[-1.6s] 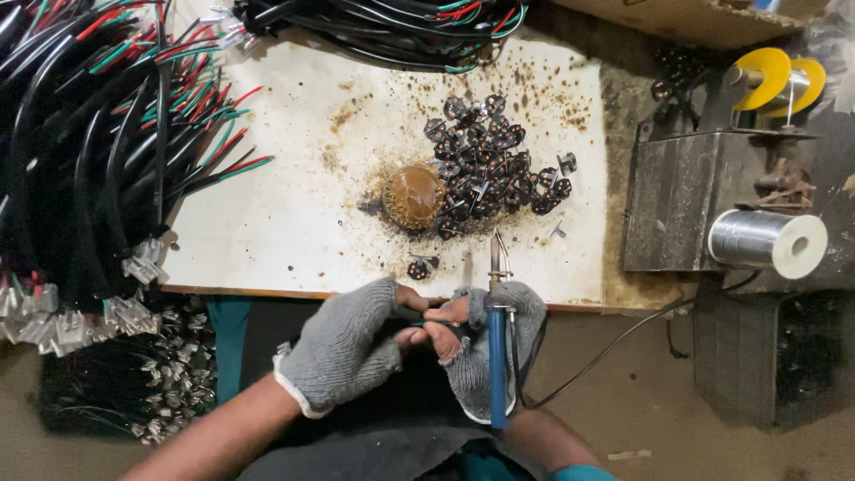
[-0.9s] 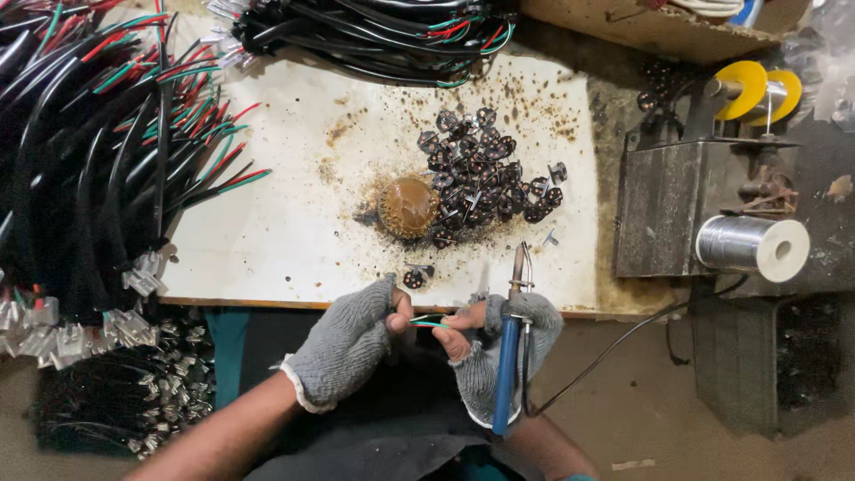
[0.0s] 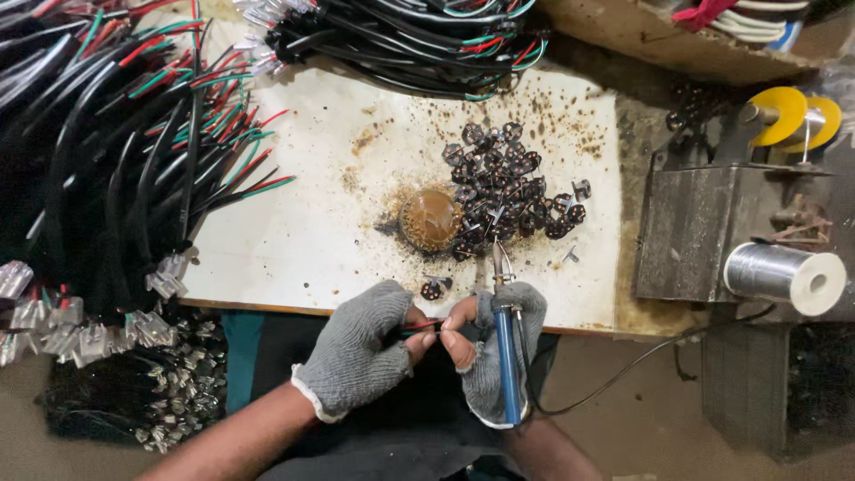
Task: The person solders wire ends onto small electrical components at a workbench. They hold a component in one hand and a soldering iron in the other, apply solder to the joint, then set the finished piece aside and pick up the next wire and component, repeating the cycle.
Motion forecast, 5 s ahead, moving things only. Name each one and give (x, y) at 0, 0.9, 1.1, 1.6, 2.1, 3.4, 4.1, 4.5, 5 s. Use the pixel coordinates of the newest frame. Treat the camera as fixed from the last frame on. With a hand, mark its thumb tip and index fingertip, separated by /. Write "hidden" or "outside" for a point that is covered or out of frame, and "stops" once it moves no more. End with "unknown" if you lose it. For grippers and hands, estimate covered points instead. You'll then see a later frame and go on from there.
blue-handled soldering iron: (505, 329) (502, 328) (498, 333) (503, 335) (482, 317) (499, 340) (484, 370) stops
black cable with red and green wires: (401, 329) (395, 320) (397, 321) (399, 333) (363, 231) (401, 303) (411, 301) stops
left hand: (425, 343)/(417, 331) (416, 335)/(403, 319) (421, 336)/(405, 317) (408, 339)/(408, 322) (395, 241)/(373, 236) (417, 309)/(410, 303) stops
right hand: (446, 331)/(473, 315) (436, 341)/(454, 319) (431, 332)/(444, 325) (444, 326)/(490, 309) (434, 303)/(463, 293) (474, 352)/(476, 316) (460, 354)/(457, 335) stops

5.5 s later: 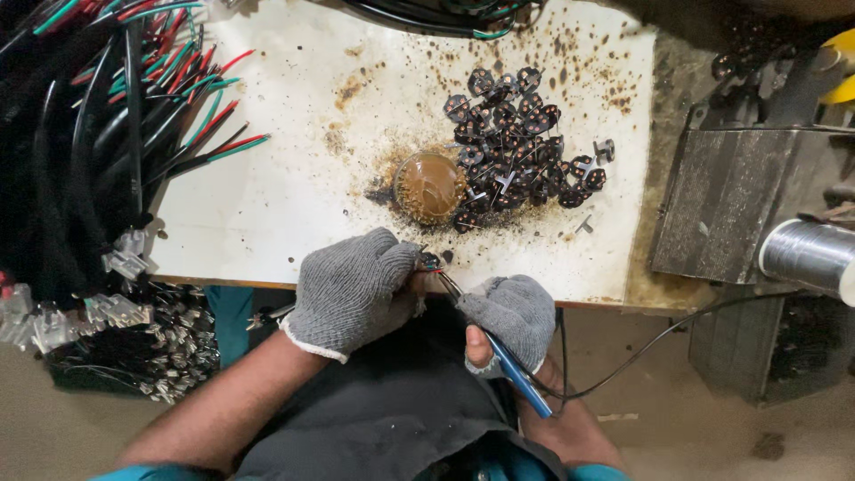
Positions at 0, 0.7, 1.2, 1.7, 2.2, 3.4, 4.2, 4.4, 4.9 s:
blue-handled soldering iron: (492, 341) (475, 345) (508, 313) (518, 311) (514, 309) (475, 306) (522, 307) (508, 304) (507, 301)
black cable with red and green wires: (412, 271) (412, 269) (410, 267) (414, 266) (416, 266) (418, 268) (399, 271) (400, 280) (404, 288)
small round black component: (427, 262) (427, 262) (427, 258) (429, 258) (429, 258) (430, 259) (428, 247) (417, 233) (425, 234)
left hand: (419, 284)/(405, 274) (420, 284)/(404, 272) (419, 267)/(411, 261) (420, 267)/(413, 260) (420, 270)/(410, 263) (419, 272)/(408, 265) (420, 280)/(415, 281) (420, 289)/(415, 286) (420, 305)/(411, 294)
right hand: (467, 325)/(466, 304) (452, 327)/(449, 310) (474, 302)/(485, 288) (493, 304)/(505, 264) (478, 306)/(484, 283) (447, 273)/(436, 253) (447, 295)/(462, 254) (433, 312)/(455, 272) (438, 298)/(463, 289)

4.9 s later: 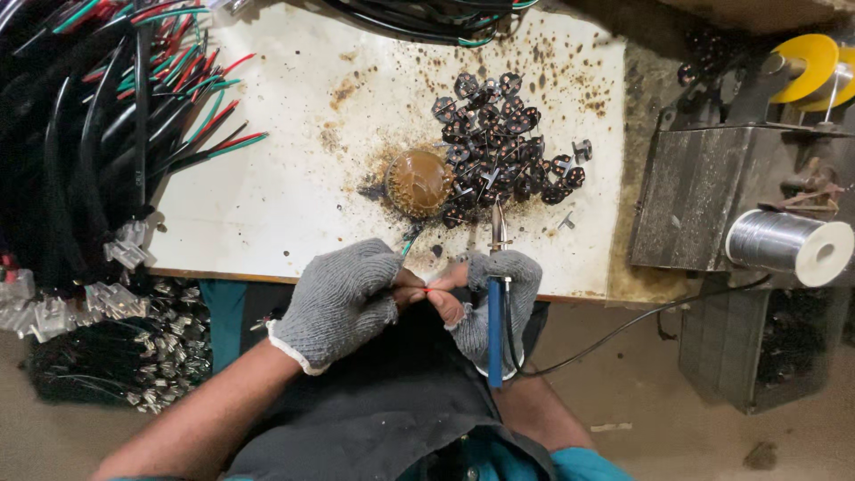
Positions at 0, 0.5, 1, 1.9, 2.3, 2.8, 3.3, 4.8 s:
blue-handled soldering iron: (494, 294) (501, 323) (511, 286) (501, 284) (493, 299) (451, 290) (457, 282) (459, 332)
black cable with red and green wires: (395, 283) (391, 293) (344, 188) (342, 179) (373, 283) (388, 280) (389, 265) (387, 267)
small round black component: (415, 230) (414, 243) (351, 129) (352, 128) (419, 259) (404, 272) (404, 255) (403, 254)
left hand: (410, 299)/(402, 289) (414, 301)/(400, 294) (378, 196)/(362, 193) (380, 188)/(361, 186) (396, 311)/(387, 310) (391, 310)/(382, 295) (385, 282)/(383, 264) (398, 270)/(390, 257)
right hand: (428, 293)/(452, 284) (433, 301)/(444, 299) (451, 261)/(487, 257) (444, 257)/(490, 252) (424, 284)/(444, 259) (414, 277)/(416, 267) (417, 275)/(421, 253) (436, 317)/(435, 297)

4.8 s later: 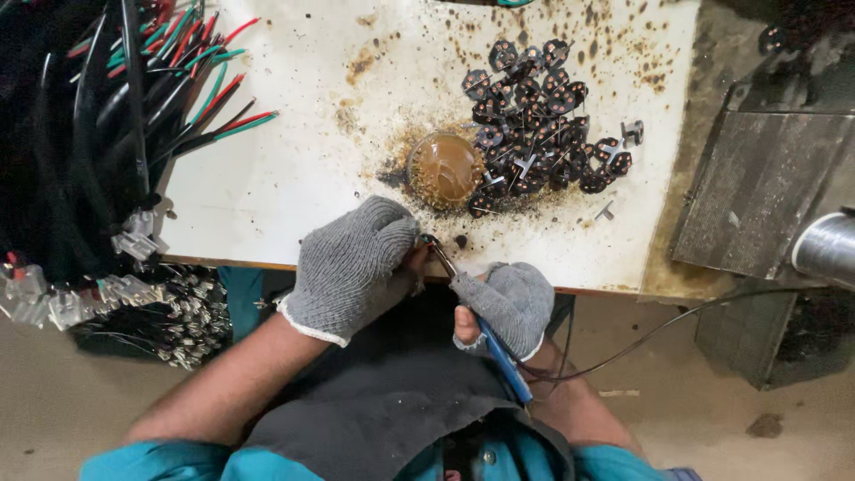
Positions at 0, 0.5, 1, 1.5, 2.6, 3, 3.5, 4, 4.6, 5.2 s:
blue-handled soldering iron: (481, 321) (466, 320) (482, 323) (473, 325) (504, 284) (463, 295) (460, 298) (461, 295) (513, 302) (522, 244)
right hand: (457, 304)/(456, 283) (450, 319)/(447, 297) (462, 307)/(460, 286) (451, 314)/(448, 295) (466, 270)/(478, 260) (453, 271)/(436, 249) (455, 278)/(431, 235) (455, 272)/(430, 228) (469, 267)/(477, 241) (486, 215)/(497, 205)

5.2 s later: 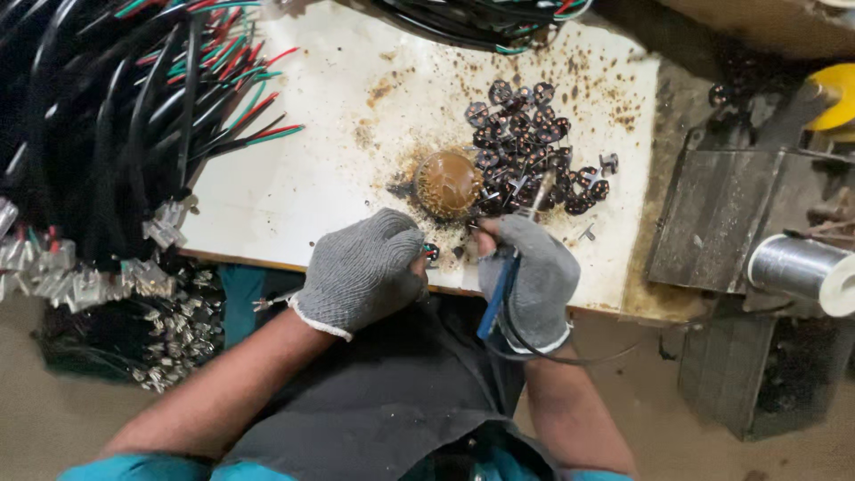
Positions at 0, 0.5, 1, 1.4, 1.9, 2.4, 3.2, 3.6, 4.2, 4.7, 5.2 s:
blue-handled soldering iron: (513, 261) (491, 264) (471, 296) (491, 278) (474, 320) (491, 271) (491, 276) (539, 302) (538, 333) (532, 326) (523, 337)
black cable with red and green wires: (417, 258) (416, 256) (418, 256) (339, 287) hidden hidden hidden hidden hidden hidden hidden
small round black component: (430, 251) (429, 249) (432, 249) (419, 238) hidden hidden hidden hidden hidden hidden hidden
small round black component: (473, 224) (462, 238) (458, 248) (455, 246) (448, 250) (441, 253) (446, 252) stops
black cable with red and green wires: (188, 91) (188, 91) (188, 91) (188, 91) (188, 91) (188, 91) (184, 90) (332, 275) (377, 333) (416, 303) (421, 300)
left hand: (421, 256)/(411, 253) (417, 256)/(410, 250) (419, 256)/(412, 251) (338, 304)/(339, 277) (605, 267)/(664, 255) outside (203, 127)/(152, 64) (320, 275)/(327, 265) (360, 352)/(375, 318) (443, 311)/(436, 298) (431, 303)/(433, 292)
right hand: (481, 234)/(491, 224) (462, 248)/(469, 236) (461, 289)/(449, 283) (456, 264)/(474, 277) (472, 260)/(474, 259) (446, 266)/(465, 270) (439, 261)/(464, 251) (469, 299)/(504, 269) (471, 313)/(482, 307) (463, 305)/(471, 299) (457, 312)/(480, 306)

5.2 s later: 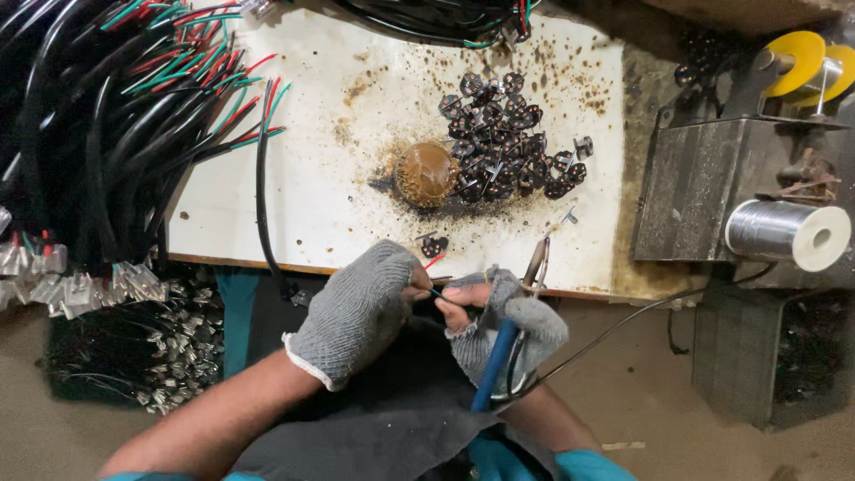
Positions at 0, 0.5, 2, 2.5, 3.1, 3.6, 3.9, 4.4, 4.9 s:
blue-handled soldering iron: (512, 323) (525, 293) (378, 201) (331, 156) (335, 167) (487, 267) (522, 304) (499, 281) (482, 282)
black cable with red and green wires: (407, 291) (363, 296) (263, 264) (268, 275) (269, 278) (277, 277) (316, 254) (359, 185) (341, 213)
black cable with red and green wires: (262, 200) (262, 203) (232, 138) stops
left hand: (418, 295)/(419, 283) (285, 233)/(248, 203) (305, 259)/(295, 264) (314, 275)/(300, 275) (317, 280)/(302, 279) (324, 276)/(311, 279) (354, 254)/(341, 250) (393, 192)/(378, 186) (376, 218)/(359, 209)
right hand: (445, 303)/(467, 296) (462, 288)/(524, 262) (354, 194)/(351, 155) (325, 157)/(319, 105) (329, 163)/(325, 112) (430, 253)/(478, 234) (469, 275)/(515, 263) (453, 255)/(466, 251) (433, 266)/(456, 257)

